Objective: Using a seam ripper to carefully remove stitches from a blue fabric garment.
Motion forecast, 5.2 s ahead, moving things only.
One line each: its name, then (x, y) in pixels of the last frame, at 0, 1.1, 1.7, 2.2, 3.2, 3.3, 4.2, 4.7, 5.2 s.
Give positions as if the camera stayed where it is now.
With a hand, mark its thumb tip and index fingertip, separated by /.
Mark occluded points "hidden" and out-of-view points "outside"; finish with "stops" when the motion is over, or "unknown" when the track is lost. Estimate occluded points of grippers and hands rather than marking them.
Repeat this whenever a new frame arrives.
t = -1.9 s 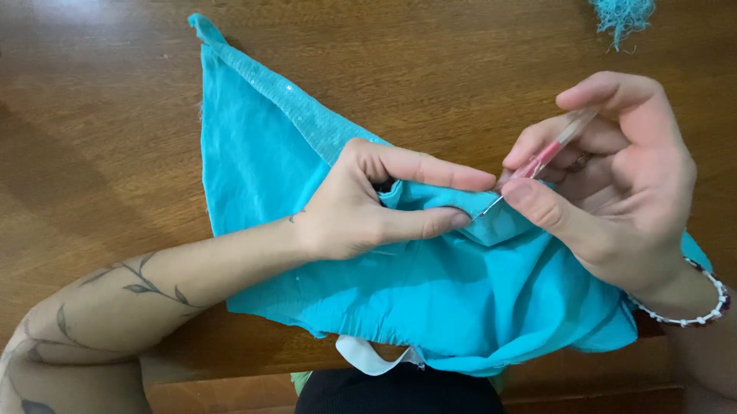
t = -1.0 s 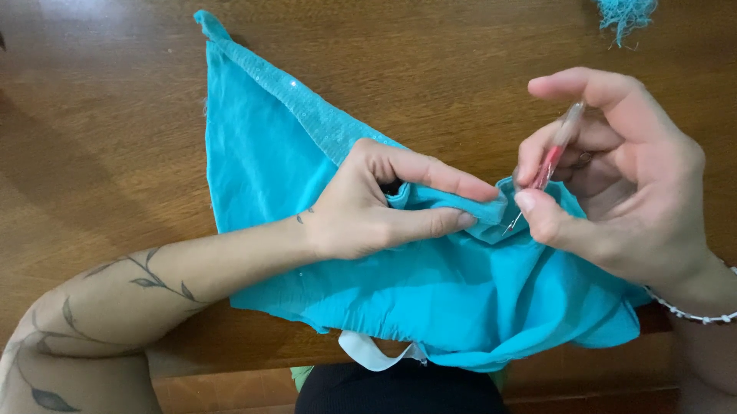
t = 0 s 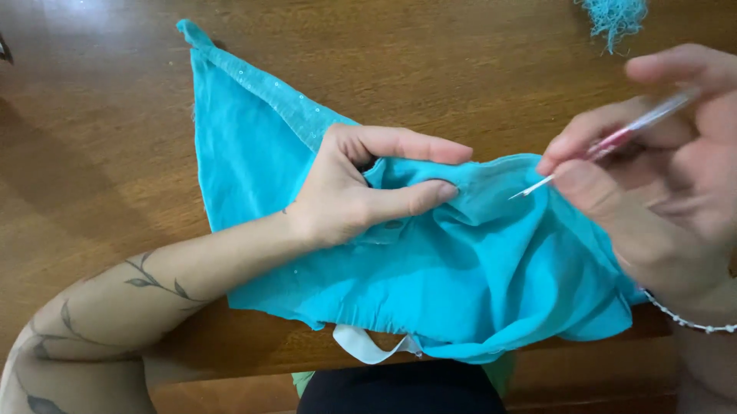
turquoise fabric garment: (415, 253) (417, 269) (418, 259) (444, 260) (446, 271) (445, 271) (445, 274) (440, 281) (452, 278)
red and clear seam ripper: (610, 143) (558, 234) (652, 134) (640, 88) (622, 19) (630, 13) (639, 17) (637, 42) (634, 67)
clump of turquoise threads: (615, 15) (615, 15) (615, 15) (615, 15) (610, 18) (614, 13) outside outside (605, 14)
left hand: (450, 195)/(463, 155) (458, 214)/(480, 173) (456, 204)/(470, 168) (449, 194)/(460, 196) (454, 219)/(461, 208) (454, 221)/(463, 210) (451, 224)/(460, 215) (453, 231)/(462, 219) (463, 236)/(470, 225)
right hand: (553, 165)/(629, 72) (489, 207)/(491, 198) (586, 95)/(587, 109) outside (625, 12)/(612, 7) (632, 15)/(624, 4) (599, 13)/(611, 4) (614, 1)/outside (617, 27)/(608, 2)

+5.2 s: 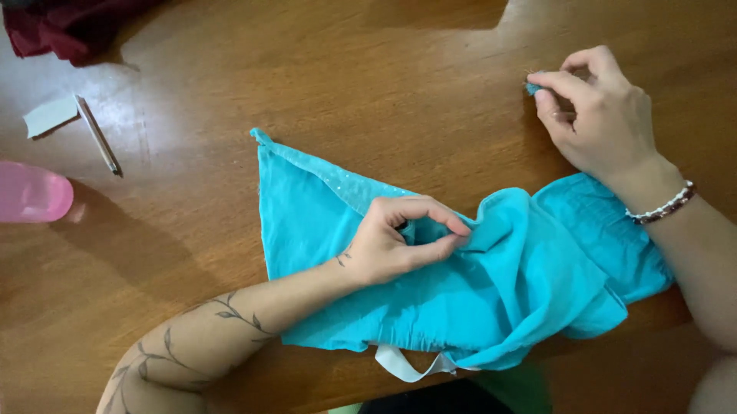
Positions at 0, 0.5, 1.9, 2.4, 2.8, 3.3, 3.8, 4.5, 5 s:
turquoise fabric garment: (461, 276) (444, 267) (439, 253) (422, 253) (419, 241) (423, 235) (426, 237) stops
red and clear seam ripper: (567, 116) (593, 102) hidden (532, 169) (488, 141) (481, 141) (480, 143) (466, 147) (472, 144)
left hand: (462, 242)/(465, 234) (451, 227)/(443, 208) (434, 203)/(431, 179) (438, 211)/(435, 195) (431, 202)/(433, 181) stops
right hand: (545, 94)/(534, 80) (554, 77)/(566, 73) (507, 194)/(510, 177) (556, 158)/(532, 188) (472, 165)/(486, 128) (466, 169)/(482, 128) (462, 167)/(483, 131) (457, 171)/(468, 142) (465, 168)/(471, 142)

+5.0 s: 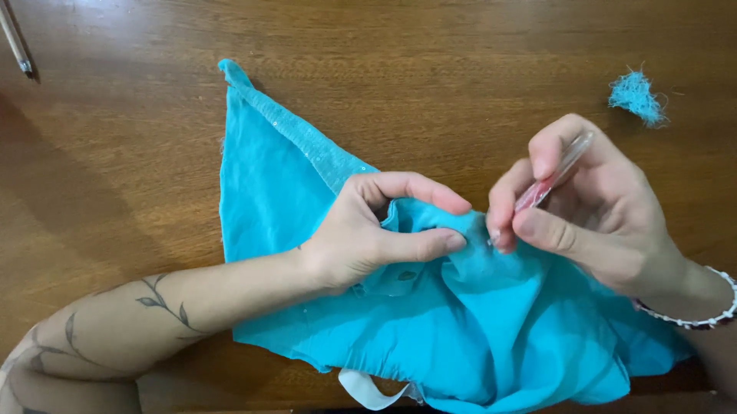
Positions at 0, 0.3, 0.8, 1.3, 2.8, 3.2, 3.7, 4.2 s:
red and clear seam ripper: (541, 187) (559, 183) (565, 187) (551, 185) (514, 193) (523, 201) (580, 178) (559, 209)
left hand: (456, 244)/(462, 210) (457, 240)/(465, 208) (456, 239)/(469, 212) (456, 243)/(470, 213) (458, 242)/(453, 225) (433, 224)/(439, 220) (456, 236)/(433, 211) (453, 239)/(433, 230)
right hand: (520, 217)/(541, 184) (538, 209)/(567, 170) (527, 215)/(577, 166) (523, 212)/(564, 167) (508, 208)/(508, 201) (502, 221)/(507, 219) (569, 191)/(551, 182) (575, 176)/(525, 223)

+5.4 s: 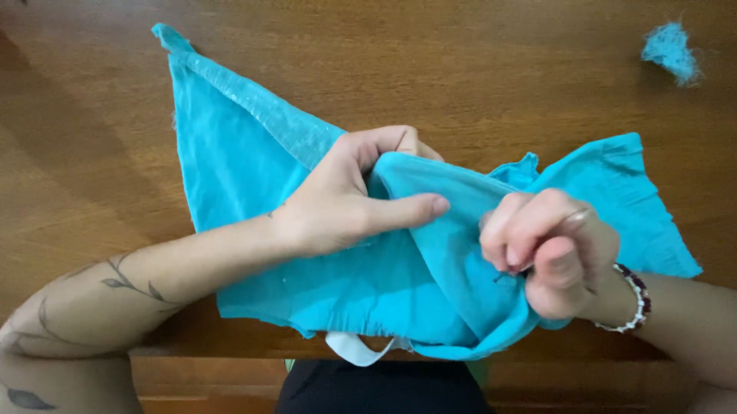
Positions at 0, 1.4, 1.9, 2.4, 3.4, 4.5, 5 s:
turquoise fabric garment: (415, 253) (407, 261) (407, 263) stops
red and clear seam ripper: (515, 271) (520, 161) (500, 165) (479, 173) (531, 168) (501, 163) (482, 168)
left hand: (446, 208)/(388, 187) (442, 231)/(385, 196) (443, 235)/(385, 197) (442, 230)/(418, 173) (440, 233)/(451, 198) stops
right hand: (553, 249)/(515, 257) (499, 187)/(530, 137) (487, 185)/(500, 144) (480, 162)/(469, 162) (508, 191)/(534, 152) (488, 186)/(496, 154) (479, 170)/(465, 171)

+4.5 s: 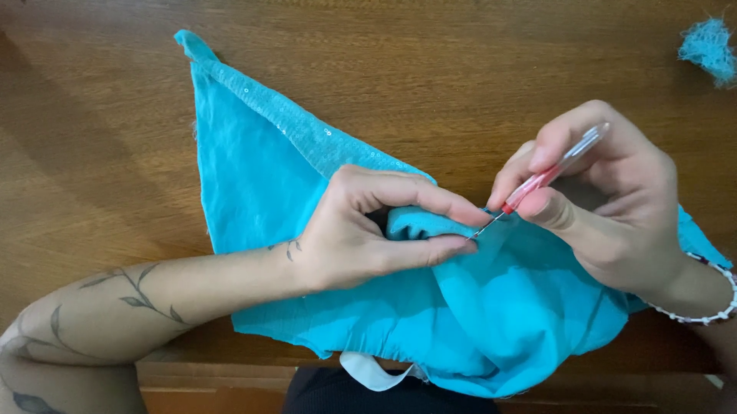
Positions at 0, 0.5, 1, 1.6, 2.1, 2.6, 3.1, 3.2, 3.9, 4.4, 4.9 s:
red and clear seam ripper: (541, 179) (515, 180) (517, 184) (564, 187) (562, 198) (558, 201) (538, 175) (532, 175) (549, 176) (556, 193) (545, 188)
left hand: (467, 253)/(483, 218) (466, 248)/(477, 215) (454, 220)/(466, 199) (459, 240)/(473, 202) stops
right hand: (524, 204)/(535, 167) (512, 182)/(495, 181) (514, 176)/(501, 200) (533, 207)/(565, 177) (527, 218)/(559, 185) (519, 221)/(551, 191) (514, 191)/(528, 167) (513, 191)/(523, 168) (524, 194)/(545, 169) (519, 213)/(547, 187) (512, 212)/(532, 186)

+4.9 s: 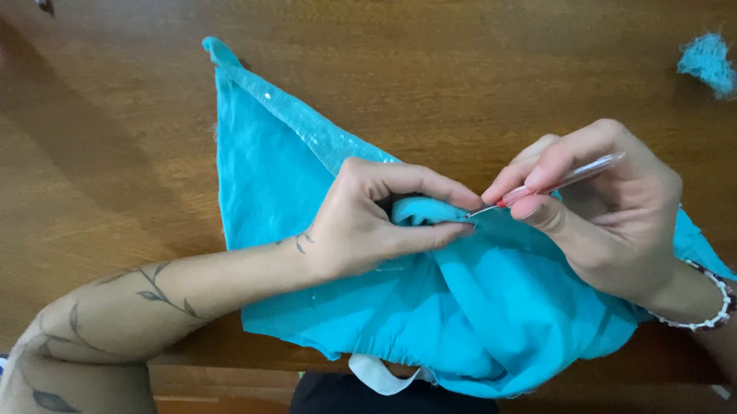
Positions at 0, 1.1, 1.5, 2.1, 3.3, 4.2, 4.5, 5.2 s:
turquoise fabric garment: (431, 278) (431, 279) (431, 277) (431, 277) (433, 284) (438, 295) (437, 292) (445, 290)
red and clear seam ripper: (547, 185) (530, 175) (545, 172) (542, 179) (591, 137) (620, 232) (629, 234) (623, 221)
left hand: (465, 235)/(475, 203) (466, 239)/(478, 208) (469, 235)/(477, 206) (466, 235)/(478, 206) (454, 235)/(461, 191) (473, 279)/(463, 253) (468, 209)/(421, 253) (471, 240)/(482, 209)
right hand: (516, 208)/(534, 184) (512, 190)/(515, 174) (522, 190)/(536, 167) (515, 198)/(528, 175) (581, 163)/(567, 198) (536, 264)/(612, 264) (543, 258)/(627, 268) (540, 227)/(608, 260)

